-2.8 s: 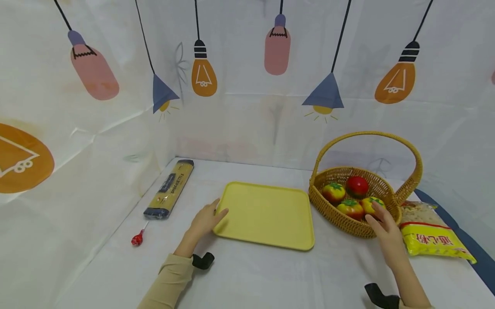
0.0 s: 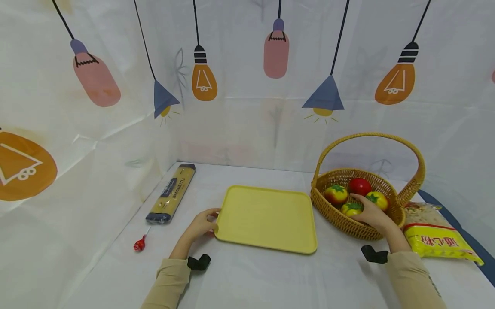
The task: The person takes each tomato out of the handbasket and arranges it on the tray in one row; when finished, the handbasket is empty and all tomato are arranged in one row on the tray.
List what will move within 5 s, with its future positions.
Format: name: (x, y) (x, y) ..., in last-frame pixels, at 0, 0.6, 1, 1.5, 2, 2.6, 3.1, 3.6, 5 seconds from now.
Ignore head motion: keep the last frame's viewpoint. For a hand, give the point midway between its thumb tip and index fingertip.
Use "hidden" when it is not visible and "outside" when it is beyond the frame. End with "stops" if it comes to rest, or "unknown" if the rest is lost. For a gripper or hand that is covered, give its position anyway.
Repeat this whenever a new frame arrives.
yellow-red tomato with green top: (352, 210) (353, 209) (356, 205) (347, 196) (331, 194) (310, 193) (291, 196) (272, 196) (242, 197)
right hand: (355, 209) (354, 208) (356, 203) (347, 192) (331, 191) (308, 191) (289, 193) (268, 194) (238, 196)

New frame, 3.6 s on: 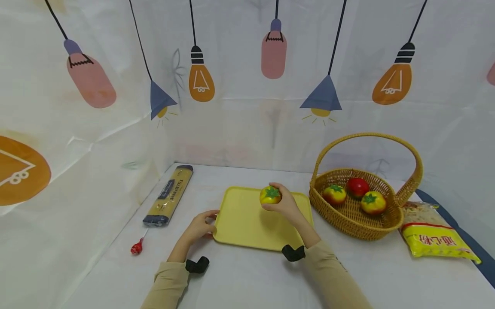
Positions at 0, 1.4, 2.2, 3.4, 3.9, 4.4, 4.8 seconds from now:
yellow-red tomato with green top: (271, 197) (241, 198) (236, 198) (232, 199) stops
right hand: (267, 195) (237, 197) (232, 196) (229, 198) (231, 197) (236, 197) (239, 196)

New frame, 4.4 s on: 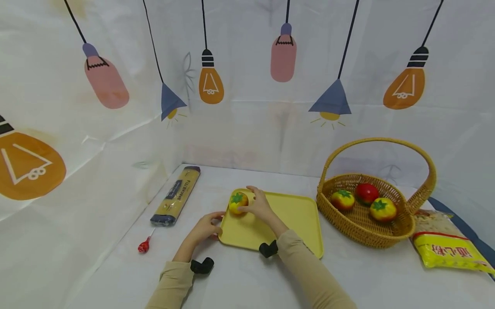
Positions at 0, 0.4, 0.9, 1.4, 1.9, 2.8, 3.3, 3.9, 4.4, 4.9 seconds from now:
right hand: (242, 199) (245, 198) (252, 198) (261, 198) (266, 199) (277, 200) (285, 198) (295, 196) (303, 195) (314, 193)

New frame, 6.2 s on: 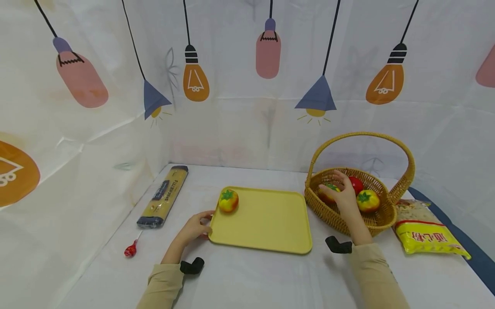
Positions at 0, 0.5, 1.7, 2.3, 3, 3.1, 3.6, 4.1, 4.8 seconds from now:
yellow-red tomato with green top: (329, 194) (329, 194) (329, 194) (329, 194) (328, 192) (328, 192) (330, 190) (333, 186) (333, 183)

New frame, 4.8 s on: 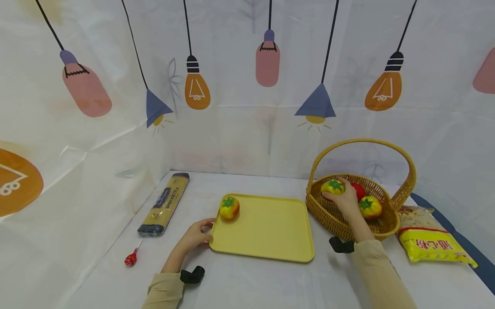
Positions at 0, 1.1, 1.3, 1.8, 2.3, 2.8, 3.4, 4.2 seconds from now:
yellow-red tomato with green top: (333, 189) (316, 191) (310, 191) (295, 193) (284, 195) (276, 198) (268, 201) (258, 207)
right hand: (336, 186) (318, 188) (312, 187) (296, 189) (285, 191) (276, 195) (267, 199) (256, 206)

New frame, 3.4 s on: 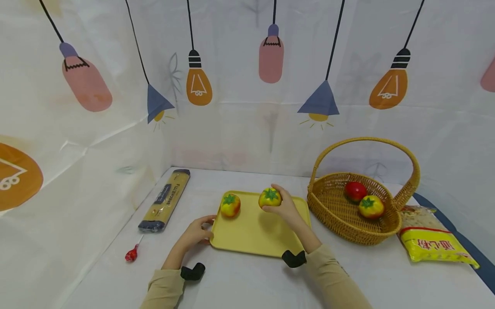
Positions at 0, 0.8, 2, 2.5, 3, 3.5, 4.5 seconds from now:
yellow-red tomato with green top: (270, 199) (259, 205) (250, 207) stops
right hand: (269, 197) (257, 204) (247, 206) (247, 206) (248, 205) (252, 204) (263, 202)

